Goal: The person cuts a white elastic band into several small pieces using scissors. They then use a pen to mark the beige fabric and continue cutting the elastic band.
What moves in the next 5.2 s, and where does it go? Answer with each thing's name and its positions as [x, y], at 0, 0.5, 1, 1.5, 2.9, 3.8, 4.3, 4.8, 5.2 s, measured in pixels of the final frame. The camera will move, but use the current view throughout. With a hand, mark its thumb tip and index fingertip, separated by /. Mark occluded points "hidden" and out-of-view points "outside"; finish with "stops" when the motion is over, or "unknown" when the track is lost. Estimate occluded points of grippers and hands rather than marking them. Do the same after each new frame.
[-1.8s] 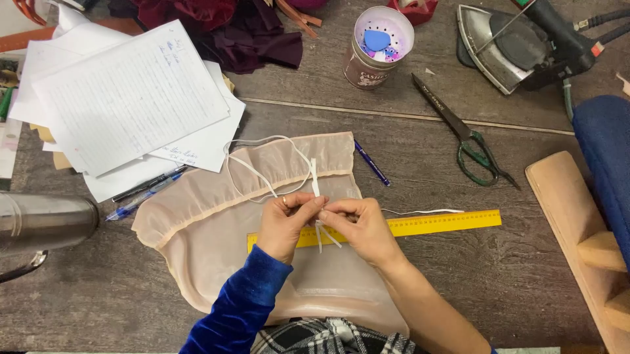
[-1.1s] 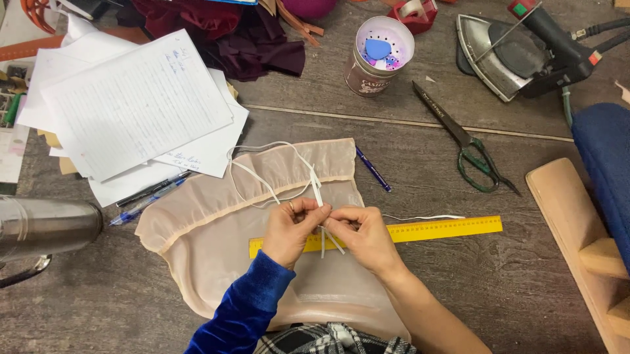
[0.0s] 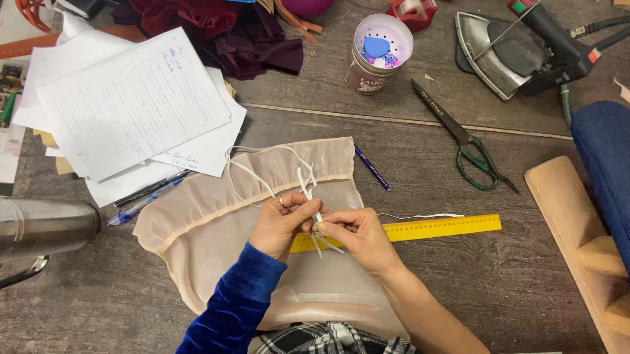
large scissors with green handles: [462, 136] [462, 136] [462, 136] [462, 136] [464, 144] [369, 233] [371, 233] [374, 233] [403, 227]
white elastic band: [315, 210] [309, 212] [304, 211] [309, 204] [289, 193] [284, 196] [284, 195] [285, 196] [288, 199]
left hand: [320, 200]/[319, 202] [310, 194]/[310, 197] [305, 194]/[305, 194] [318, 205]/[310, 204] [287, 201]/[287, 200] [284, 198]/[284, 197] [286, 197]/[286, 197] stops
right hand: [311, 225]/[309, 223] [311, 232]/[308, 233] [308, 243]/[306, 247] [324, 205]/[319, 198] [464, 173]/[472, 139] [381, 247]/[377, 248] [380, 252]/[388, 251] [383, 248]/[379, 244] [388, 234]/[393, 229]

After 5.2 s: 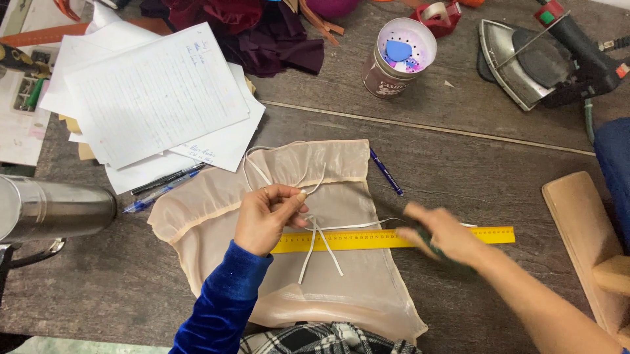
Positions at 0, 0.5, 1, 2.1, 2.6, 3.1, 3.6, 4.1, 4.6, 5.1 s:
large scissors with green handles: [418, 231] [453, 159] stops
white elastic band: [303, 196] [267, 201] [257, 205] [289, 200] [287, 201] [294, 200] [295, 202] [293, 206] [291, 199] [292, 197]
left hand: [304, 197]/[303, 197] [266, 201]/[266, 203] [255, 206]/[257, 209] [281, 195]/[278, 190] [287, 198]/[285, 194] [291, 201]/[288, 195] [295, 201]/[291, 195] [277, 189]/[274, 188] [234, 174]/[233, 174] [223, 177]/[223, 175]
right hand: [401, 238]/[406, 233] [457, 179]/[461, 150] [320, 190]/[308, 189] [297, 216]/[295, 208] [292, 215]/[293, 210] [299, 211]/[300, 208] [296, 212]/[299, 210] [308, 225]/[306, 220] [345, 226]/[343, 220] [358, 224]/[360, 220]

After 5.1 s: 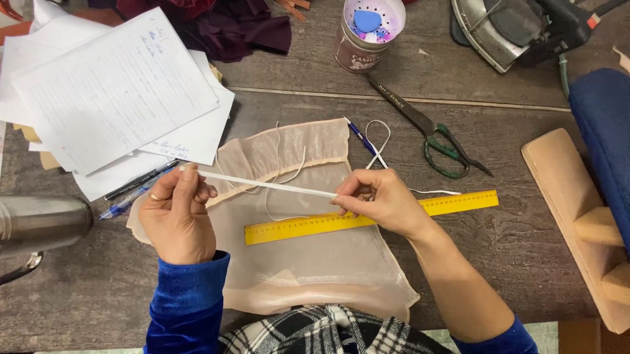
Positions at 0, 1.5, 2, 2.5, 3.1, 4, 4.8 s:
white elastic band: [266, 185] [317, 197] [321, 201] [324, 199] [328, 208] [326, 200] [323, 184]
left hand: [191, 171]/[191, 169] [314, 205]/[322, 186] [311, 203]/[313, 201] [300, 202]/[301, 201] [331, 198]/[329, 218] [319, 201]/[315, 207] [313, 199]/[313, 200]
right hand: [337, 204]/[338, 200] [324, 198]/[320, 199] [332, 200]/[325, 200] [351, 196]/[344, 198] [340, 211]/[337, 211] [335, 201]/[330, 202] [353, 172]/[345, 162]

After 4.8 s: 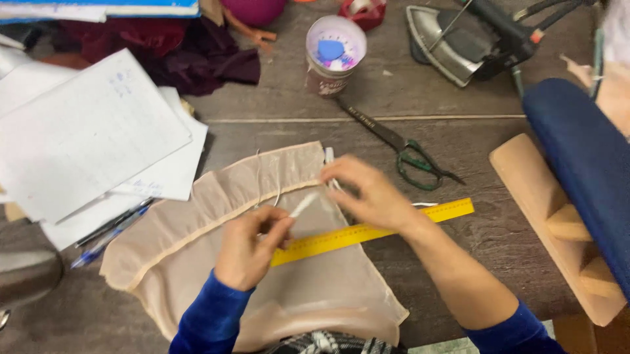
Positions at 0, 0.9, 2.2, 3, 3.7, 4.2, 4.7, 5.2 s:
large scissors with green handles: [402, 146] [367, 195] [343, 237] [401, 157] [404, 143] stops
white elastic band: [301, 206] [249, 197] [249, 201] [251, 204] [251, 208] [250, 207] [221, 216] [234, 193]
left hand: [292, 222]/[293, 223] [248, 202]/[250, 207] [249, 205]/[251, 207] [254, 210]/[250, 205] [257, 212]/[247, 210] [257, 213]/[247, 210] [206, 213]/[202, 218] [233, 212]/[227, 204]
right hand: [328, 192]/[320, 183] [370, 210]/[374, 215] [355, 257]/[361, 255] [390, 180]/[407, 159] [347, 157]/[344, 146] [252, 208]/[247, 203] [248, 182]/[241, 177] [248, 191]/[241, 183]

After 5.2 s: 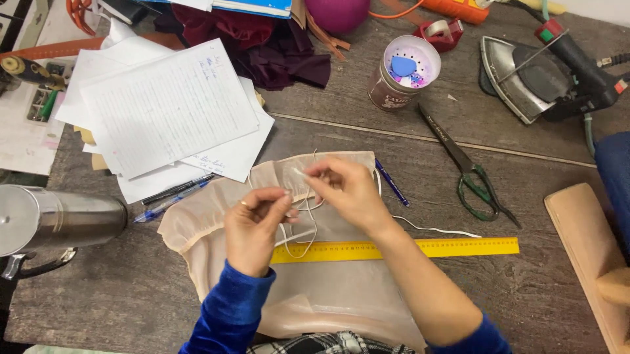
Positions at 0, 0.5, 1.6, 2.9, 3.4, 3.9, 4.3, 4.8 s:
white elastic band: [295, 182] [324, 203] [326, 206] [324, 204] [322, 202] [305, 194] [305, 194] [297, 194]
left hand: [290, 200]/[286, 192] [325, 210]/[319, 201] [327, 210]/[322, 201] [327, 207]/[321, 198] [311, 198]/[306, 192] [273, 189]/[270, 180] [225, 182]/[223, 173] [206, 184]/[207, 178]
right hand: [309, 182]/[305, 174] [331, 210]/[328, 201] [332, 209]/[327, 202] [329, 216]/[318, 205] [320, 212]/[315, 194] [343, 208]/[335, 201] [369, 207]/[362, 203] [380, 208]/[373, 208]

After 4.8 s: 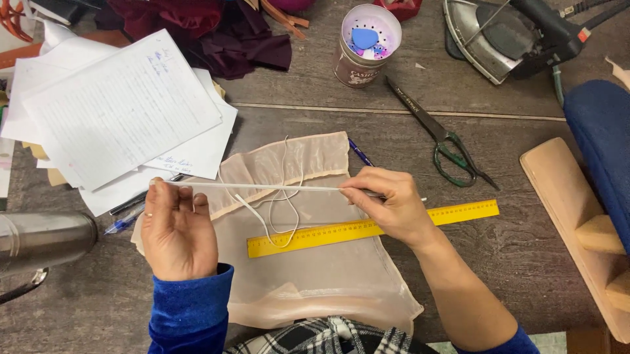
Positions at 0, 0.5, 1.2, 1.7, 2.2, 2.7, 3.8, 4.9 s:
white elastic band: [256, 186] [311, 190] [324, 203] [329, 204] [334, 207] [327, 200] [265, 191] [305, 199]
left hand: [158, 187]/[159, 181] [291, 200]/[283, 172] [315, 205]/[315, 206] [311, 211]/[311, 214] [332, 216]/[334, 205] [323, 205]/[325, 206] [257, 196]/[260, 196] [301, 204]/[305, 198]
right hand: [343, 190]/[336, 190] [327, 193]/[324, 197] [336, 202]/[333, 205] [346, 200]/[345, 205] [339, 208]/[338, 212] [362, 176]/[359, 170] [407, 165]/[405, 157] [303, 205]/[304, 189]

